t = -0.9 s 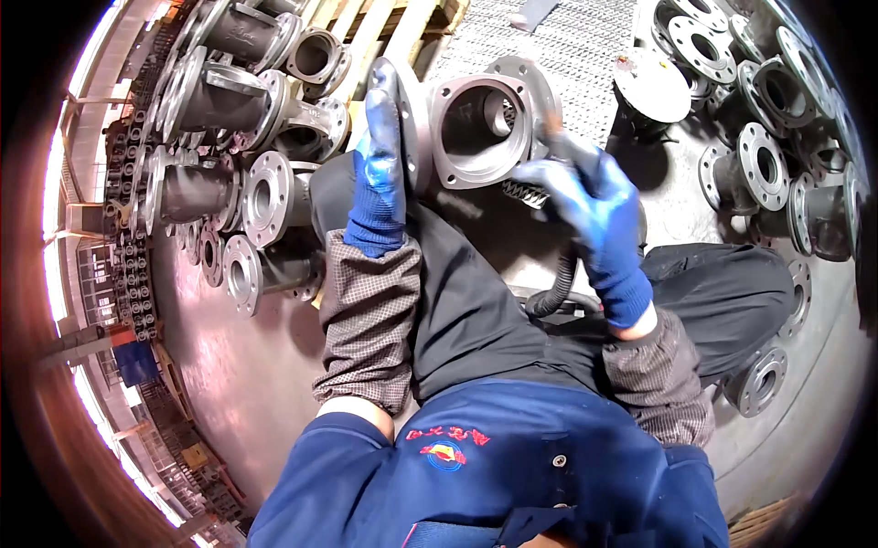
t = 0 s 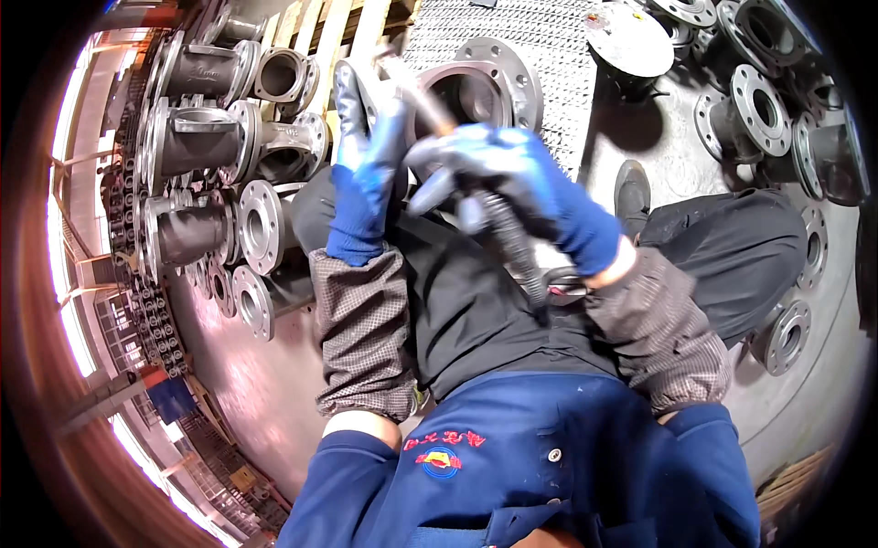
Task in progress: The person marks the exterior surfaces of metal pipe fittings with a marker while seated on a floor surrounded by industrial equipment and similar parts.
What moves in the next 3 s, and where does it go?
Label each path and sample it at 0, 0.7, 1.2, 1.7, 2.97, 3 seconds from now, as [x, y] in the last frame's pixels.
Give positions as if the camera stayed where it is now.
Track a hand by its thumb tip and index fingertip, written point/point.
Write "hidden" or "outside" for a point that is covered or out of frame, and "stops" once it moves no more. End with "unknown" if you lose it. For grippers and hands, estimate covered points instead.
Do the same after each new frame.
grey flanged metal pipe fitting: [456, 103] [446, 117] [446, 117] [445, 116] [432, 99] [435, 96]
pen-shaped air tool with black hose: [453, 140] [541, 149] [542, 151] [537, 149] [574, 150] [578, 133]
left hand: [369, 105]/[385, 82] [375, 106]/[351, 78] [375, 115]/[374, 90] [372, 115]/[375, 95] [377, 88]/[369, 59] [378, 89]/[372, 59]
right hand: [449, 177]/[425, 165] [543, 156]/[532, 146] [544, 152]/[528, 153] [544, 148]/[527, 158] [567, 133]/[556, 135] [576, 121]/[565, 118]

